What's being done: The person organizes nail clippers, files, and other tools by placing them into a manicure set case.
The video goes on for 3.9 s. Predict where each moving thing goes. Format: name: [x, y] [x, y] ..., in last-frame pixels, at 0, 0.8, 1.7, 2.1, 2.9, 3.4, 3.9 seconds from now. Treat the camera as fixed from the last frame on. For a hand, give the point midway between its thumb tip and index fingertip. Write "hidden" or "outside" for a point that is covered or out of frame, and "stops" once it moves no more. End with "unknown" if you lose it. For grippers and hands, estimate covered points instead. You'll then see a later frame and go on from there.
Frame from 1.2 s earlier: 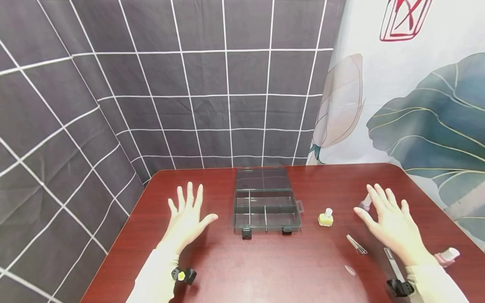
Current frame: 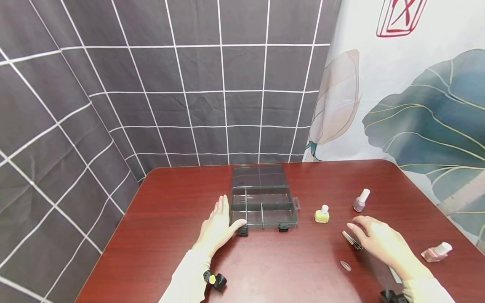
small clear artificial nail tip: [346, 266] [343, 264] [339, 253] [332, 244] [311, 233] [301, 225] [289, 220]
right hand: [354, 228] [351, 265] [347, 257] [340, 247] [320, 236] [308, 227] [297, 222]

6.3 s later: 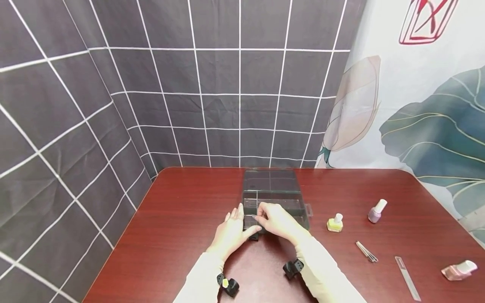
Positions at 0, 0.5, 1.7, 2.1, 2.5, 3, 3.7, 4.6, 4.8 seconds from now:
right hand: [261, 219] [256, 221] [273, 218] [280, 220] [290, 223] [301, 225] [318, 230] [356, 238] [364, 241]

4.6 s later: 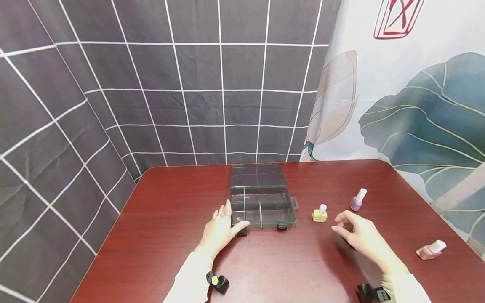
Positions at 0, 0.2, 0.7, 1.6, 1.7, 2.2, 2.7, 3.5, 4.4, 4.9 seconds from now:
silver nail clippers: [350, 240] [350, 240] [348, 238] [347, 242] [347, 241] [341, 237] [331, 231] [302, 223] [278, 217] [269, 213]
right hand: [339, 227] [347, 230] [353, 240] [355, 246] [355, 247] [349, 242] [339, 236] [310, 227] [285, 219] [275, 216]

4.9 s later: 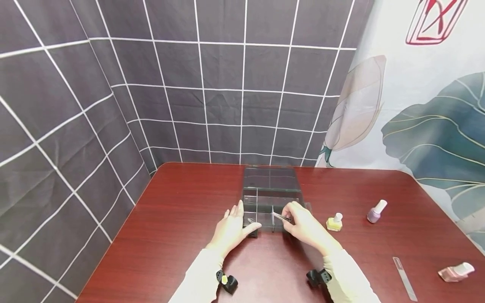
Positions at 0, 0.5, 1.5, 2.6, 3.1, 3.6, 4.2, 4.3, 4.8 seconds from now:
silver nail clippers: [283, 218] [277, 215] [264, 219] stops
right hand: [289, 221] [283, 219] [270, 218] [282, 219] [294, 221] [305, 223] [321, 225] [324, 226] [339, 230]

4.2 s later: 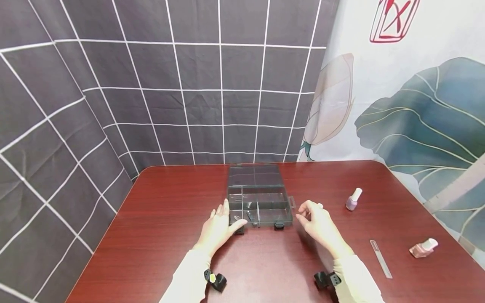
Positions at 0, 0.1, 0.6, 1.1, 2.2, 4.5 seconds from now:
flat metal nail file: [381, 259] [381, 259] [381, 259] [381, 259] [381, 259] [370, 246]
right hand: [303, 216] [306, 217] [320, 220] [334, 225] [373, 243] [377, 251]

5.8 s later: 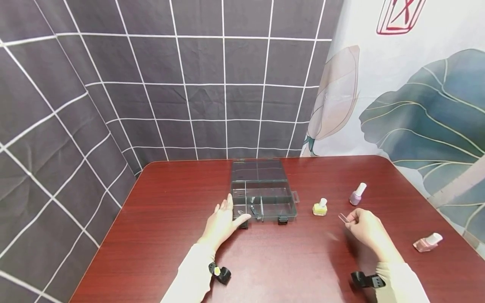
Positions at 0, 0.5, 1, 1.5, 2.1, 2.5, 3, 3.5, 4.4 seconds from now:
flat metal nail file: [346, 221] [328, 212] [312, 207] [299, 202] [282, 198] [274, 198] [271, 206] [274, 212] [274, 212]
right hand: [353, 226] [335, 217] [319, 211] [306, 205] [289, 201] [280, 200] [278, 203] [286, 202] [315, 201]

